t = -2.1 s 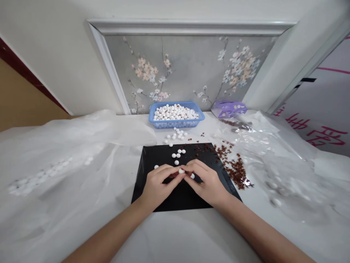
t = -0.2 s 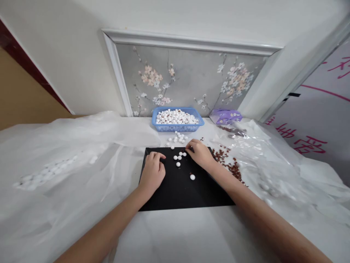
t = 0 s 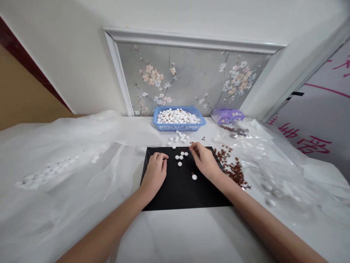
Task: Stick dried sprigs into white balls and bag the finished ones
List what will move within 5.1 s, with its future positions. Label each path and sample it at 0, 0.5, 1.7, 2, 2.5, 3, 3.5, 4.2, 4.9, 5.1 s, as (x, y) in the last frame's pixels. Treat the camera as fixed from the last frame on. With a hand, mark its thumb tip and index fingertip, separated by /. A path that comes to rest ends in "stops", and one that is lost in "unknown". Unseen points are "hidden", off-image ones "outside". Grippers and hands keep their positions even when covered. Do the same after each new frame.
white ball: hidden (176, 176) (186, 166) (185, 164) (184, 166) (183, 166) (183, 173) (186, 173) stops
left hand: (165, 160)/(169, 159) (177, 159)/(177, 181) (187, 167)/(188, 166) (185, 166)/(186, 164) (185, 166)/(187, 165) (185, 168)/(182, 170) (178, 173)/(185, 168) (181, 168)/(184, 165) (186, 169)/(187, 165) (186, 169)/(187, 165)
right hand: (192, 150)/(189, 151) (190, 166)/(187, 165) (191, 167)/(186, 165) (188, 169)/(184, 163) (187, 170)/(182, 165) (200, 156)/(195, 149) (201, 158)/(199, 160) (190, 164)/(192, 168) stops

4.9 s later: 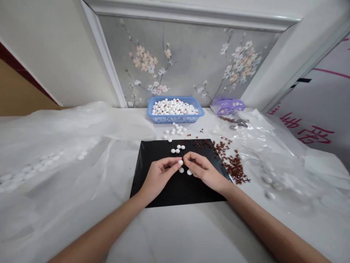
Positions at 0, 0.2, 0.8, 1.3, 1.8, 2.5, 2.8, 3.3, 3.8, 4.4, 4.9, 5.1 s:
white ball: (180, 162) (180, 162) (180, 163) (180, 164) (180, 165) (174, 166) stops
left hand: (181, 164)/(183, 160) (181, 164)/(183, 160) (181, 165)/(182, 161) (182, 167)/(183, 163) (182, 166)/(182, 164) (187, 177)/(191, 170) (187, 176)/(187, 175) (186, 174)/(186, 175) (186, 174)/(186, 176) (186, 175)/(187, 176) (185, 173)/(185, 174) (184, 174)/(183, 171)
right hand: (184, 159)/(187, 166) (183, 161)/(186, 166) (183, 162)/(186, 166) (182, 163)/(186, 166) (182, 163)/(186, 167) (202, 147)/(201, 149) (192, 158)/(194, 162) (188, 171)/(190, 176) (186, 172)/(188, 174) (185, 172)/(192, 169) (193, 161)/(196, 158) (191, 169)/(185, 164)

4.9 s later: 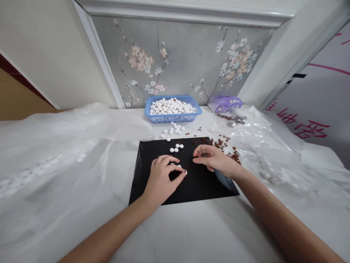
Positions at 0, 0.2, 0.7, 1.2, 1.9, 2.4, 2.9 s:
white ball: (172, 150) (172, 150) (173, 150) (181, 162) (176, 158) (180, 161) (180, 161)
left hand: (184, 172)/(184, 173) (182, 173)/(182, 170) (170, 153)/(174, 147) (180, 165)/(178, 158) (177, 159)/(173, 155) (180, 162)/(177, 157) (180, 162)/(177, 158)
right hand: (192, 159)/(195, 157) (189, 167)/(184, 163) (185, 159)/(184, 160) (186, 157)/(186, 159) (187, 156)/(184, 158) (184, 158)/(181, 160) (184, 161)/(181, 162)

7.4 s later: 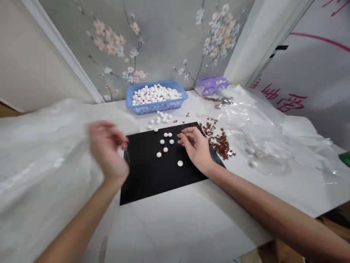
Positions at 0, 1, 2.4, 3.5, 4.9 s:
white ball: (162, 142) (162, 142) (162, 142) (162, 142) (174, 146)
white ball: (172, 142) (174, 145) (174, 146) (181, 138) (181, 138)
right hand: (181, 135)/(182, 134) (173, 139)/(175, 145) (171, 142)/(178, 146) (207, 128)/(204, 131) (178, 138)/(176, 139)

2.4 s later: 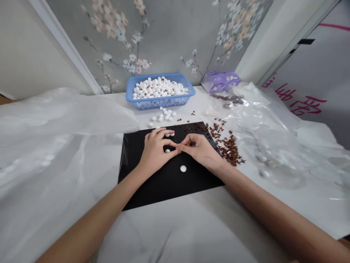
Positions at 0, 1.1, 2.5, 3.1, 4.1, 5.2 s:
white ball: (165, 142) (165, 142) (177, 148) (178, 149) hidden (178, 141)
white ball: (178, 148) (187, 140) stops
left hand: (179, 150)/(176, 149) (163, 137)/(167, 130) (178, 150)/(177, 149) (178, 151)/(176, 150) (176, 151)/(176, 150) (166, 140)/(169, 130)
right hand: (175, 144)/(182, 148) (215, 129)/(211, 132) (184, 140)/(181, 140) (181, 148)/(178, 149) (180, 150)/(182, 155) (215, 136)/(211, 141)

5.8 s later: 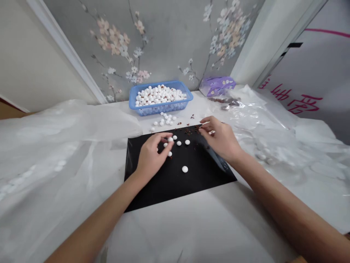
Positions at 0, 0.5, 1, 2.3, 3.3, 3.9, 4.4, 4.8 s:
white ball: (171, 140) (180, 152) (178, 151) (177, 150) (178, 150) (183, 155) stops
left hand: (171, 143)/(172, 139) (181, 154)/(180, 153) (179, 151)/(176, 146) (178, 152)/(174, 151) (177, 151)/(172, 152) (169, 149)/(173, 145) (166, 141)/(169, 140) (179, 147)/(182, 141)
right hand: (202, 130)/(198, 126) (183, 145)/(181, 144) (181, 148)/(180, 150) (182, 151)/(183, 159) (181, 150)/(183, 159) (186, 143)/(184, 135) (178, 161)/(176, 135) (202, 130)/(199, 125)

